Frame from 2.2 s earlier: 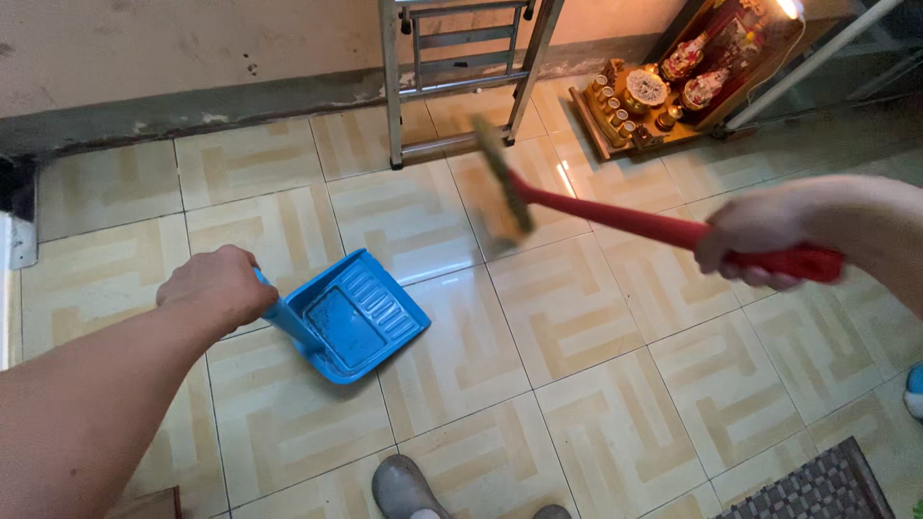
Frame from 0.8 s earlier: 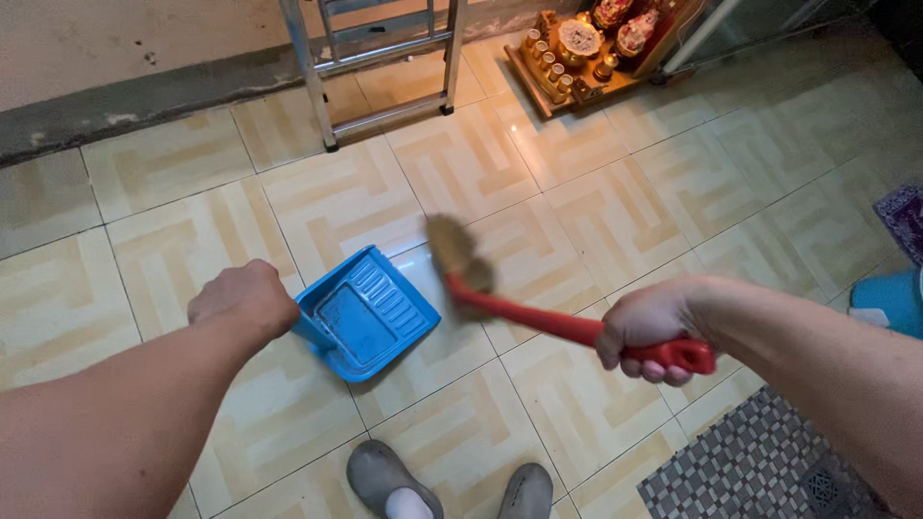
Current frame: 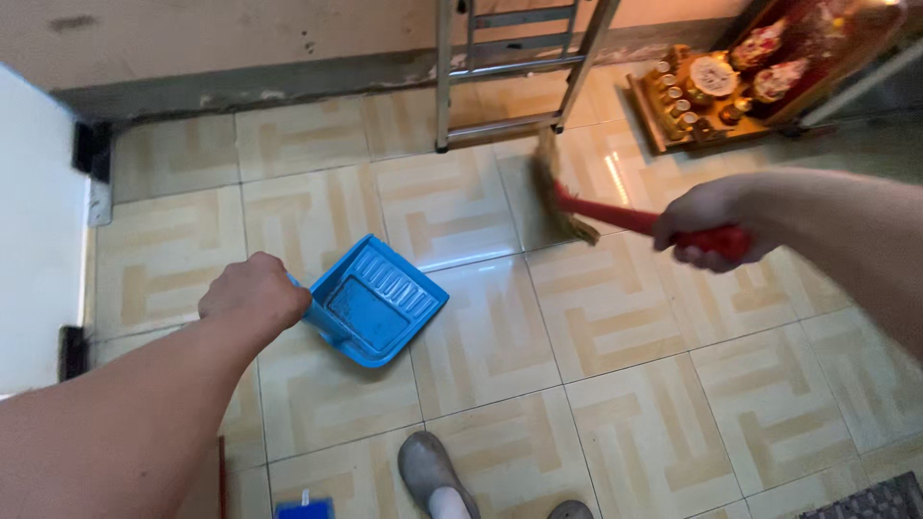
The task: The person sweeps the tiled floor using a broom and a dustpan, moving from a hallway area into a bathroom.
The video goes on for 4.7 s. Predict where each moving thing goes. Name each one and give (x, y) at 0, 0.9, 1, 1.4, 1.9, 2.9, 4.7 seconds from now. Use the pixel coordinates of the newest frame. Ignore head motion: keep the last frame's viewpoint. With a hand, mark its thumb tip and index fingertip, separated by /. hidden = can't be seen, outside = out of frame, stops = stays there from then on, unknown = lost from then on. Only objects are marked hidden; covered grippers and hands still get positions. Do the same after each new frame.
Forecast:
red-handled straw broom: (613, 216) (625, 218) (602, 243) (567, 308) (749, 356) (854, 471) outside
blue long-handled dustpan: (368, 304) (379, 305) (381, 306) (394, 299) (459, 317) (558, 358) outside
left hand: (295, 302)/(276, 287) (312, 296)/(297, 278) (311, 292)/(295, 275) (326, 284)/(312, 270) (398, 290)/(388, 271) (488, 291)/(481, 275) outside
right hand: (654, 250)/(670, 250) (669, 261)/(687, 267) (631, 277)/(643, 282) (689, 365)/(691, 369) (804, 423)/(807, 427) outside outside

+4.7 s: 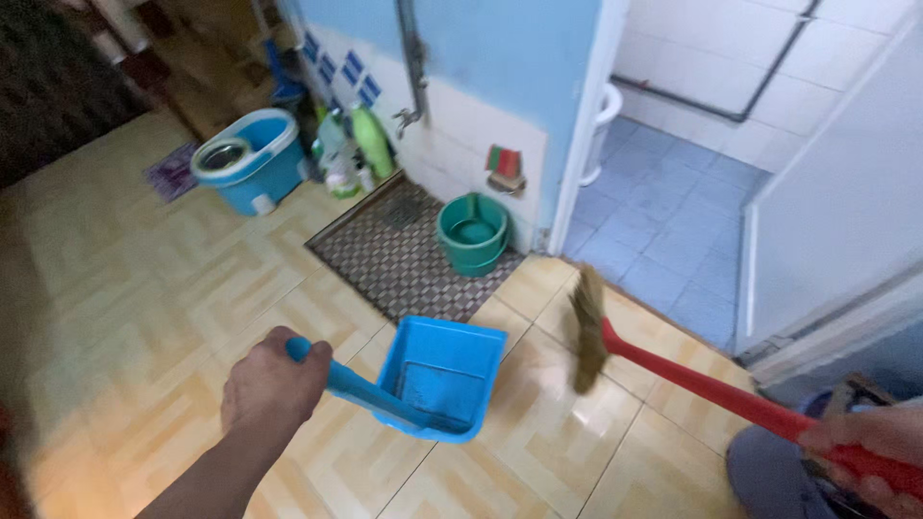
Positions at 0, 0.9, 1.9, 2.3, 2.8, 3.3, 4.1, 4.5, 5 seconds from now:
red-handled straw broom: (699, 385) (892, 408) (912, 460) (853, 414) (744, 360) (873, 274) (773, 222) (791, 214) (758, 212)
blue long-handled dustpan: (430, 382) (863, 495) outside outside outside hidden hidden hidden hidden
left hand: (322, 350)/(302, 358) (754, 429)/(753, 408) outside/(795, 498) (711, 311)/(714, 316) (657, 228)/(656, 234) (747, 150)/(739, 157) (738, 77)/(741, 86) (710, 71)/(709, 81) (708, 71)/(706, 80)
right hand: (837, 452)/(869, 478) outside outside (881, 483)/(905, 508) (804, 398)/(802, 420) (911, 305)/(910, 323) (799, 238)/(812, 238) (830, 231)/(840, 247) (803, 230)/(816, 229)

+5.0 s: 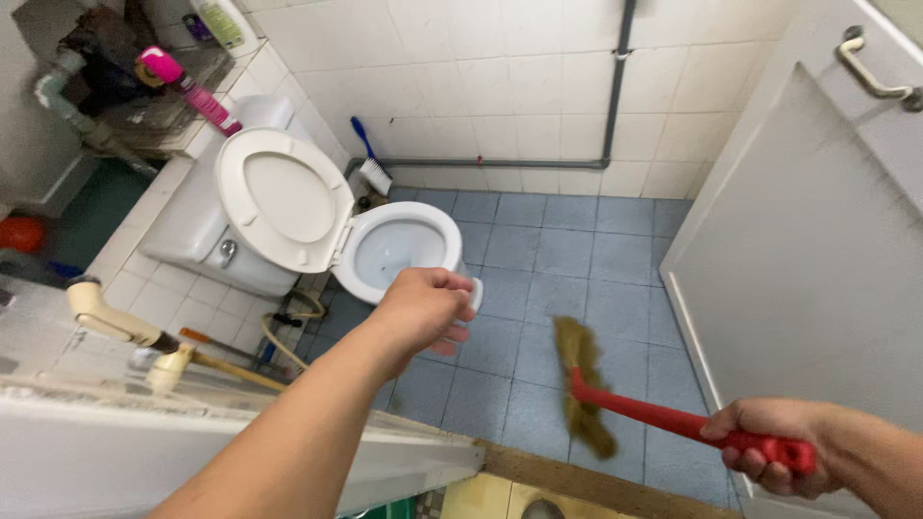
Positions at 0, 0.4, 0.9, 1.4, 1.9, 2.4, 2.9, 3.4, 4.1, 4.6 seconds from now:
red-handled straw broom: (645, 412) (740, 407) (629, 424) (595, 402) (576, 416) (643, 401) (568, 397) (642, 409) (707, 424) (787, 340)
left hand: (464, 299)/(474, 292) (478, 288)/(486, 281) (466, 290)/(474, 282) (446, 294)/(456, 287) (470, 283)/(478, 278) (484, 276)/(494, 269) (466, 278)/(478, 269) (457, 282)/(468, 274) (485, 276)/(496, 269) (582, 232)/(592, 227)
right hand: (717, 434)/(737, 451) (802, 450)/(838, 460) (714, 477)/(715, 469) (655, 424)/(672, 440) (653, 474)/(651, 460) (692, 455)/(706, 449) (639, 420)/(656, 432) (701, 466)/(710, 461) (764, 460)/(788, 477) (905, 350)/(919, 377)

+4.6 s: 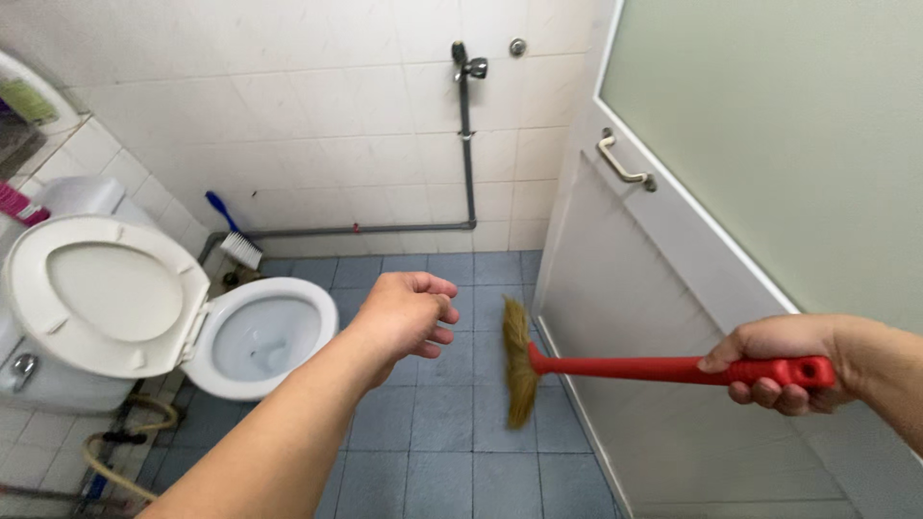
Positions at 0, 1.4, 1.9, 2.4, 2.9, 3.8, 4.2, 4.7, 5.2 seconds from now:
red-handled straw broom: (635, 369) (712, 314) (703, 315) (506, 372) (528, 412) (549, 437) (533, 421) (570, 446) (526, 368)
white door with frosted panel: (707, 259) (798, 254) (799, 251) (618, 293) stops
left hand: (439, 304)/(452, 295) (474, 287)/(484, 283) (462, 287)/(473, 282) (399, 319)/(411, 312) (352, 349)/(369, 338) (370, 341)/(388, 331) (386, 335)/(401, 326) (379, 336)/(394, 325) (383, 343)/(397, 332)
right hand: (713, 365)/(729, 384) (783, 327)/(797, 343) (768, 329)/(782, 351) (558, 383)/(569, 384) (571, 431)/(587, 445) (591, 449)/(605, 468) (591, 443)/(598, 440) (620, 461)/(637, 470) (585, 378)/(599, 401)

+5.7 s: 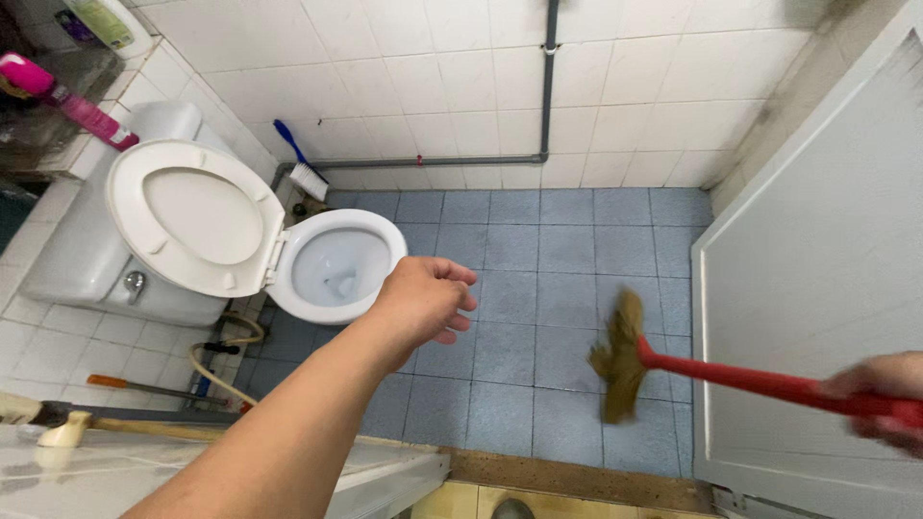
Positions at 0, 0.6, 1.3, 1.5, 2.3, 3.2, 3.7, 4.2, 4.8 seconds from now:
red-handled straw broom: (728, 376) (692, 386) (693, 395) (645, 404) (642, 406) (623, 393) (711, 320) (635, 373) (712, 294)
left hand: (456, 291)/(470, 282) (461, 297)/(475, 287) (458, 296)/(474, 288) (460, 294)/(476, 286) (458, 297)/(475, 286) (458, 287)/(473, 274) (459, 286)/(479, 273) (468, 280)/(483, 271) (499, 275)/(509, 268)
right hand: (803, 391)/(809, 414) (751, 410)/(769, 427) (745, 431)/(769, 434) (718, 429)/(736, 441) (715, 423)/(732, 439) (707, 422)/(720, 434) (769, 363)/(787, 360) (734, 407)/(731, 392) (768, 337)/(778, 340)

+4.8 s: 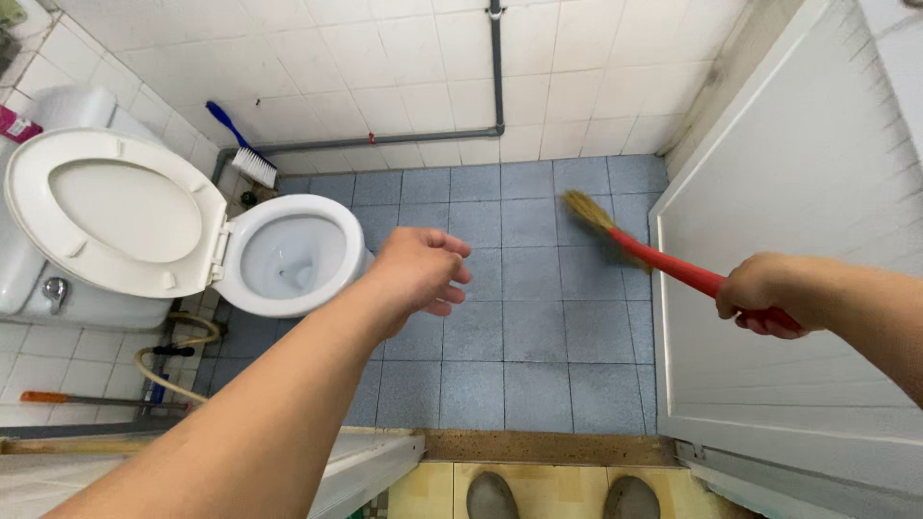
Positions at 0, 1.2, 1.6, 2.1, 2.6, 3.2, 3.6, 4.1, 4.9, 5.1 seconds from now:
red-handled straw broom: (675, 268) (648, 293) (635, 290) (642, 300) (544, 317) (430, 314) (480, 334) (480, 266) (569, 326) (588, 304)
left hand: (453, 262)/(466, 254) (457, 245)/(471, 236) (447, 245)/(463, 233) (445, 246)/(461, 234) (565, 282)/(553, 349) (421, 350)/(404, 354) (464, 357)/(452, 359) (466, 321)/(461, 321) (513, 331)/(521, 332) (556, 313)/(561, 322)
right hand: (729, 310)/(738, 311) (696, 306)/(707, 313) (738, 318)/(741, 299) (689, 314)/(699, 318) (589, 364)/(585, 354) (678, 328)/(670, 340) (672, 329)/(662, 334) (686, 333)/(675, 337) (739, 374)/(723, 374) (676, 334)/(673, 362)

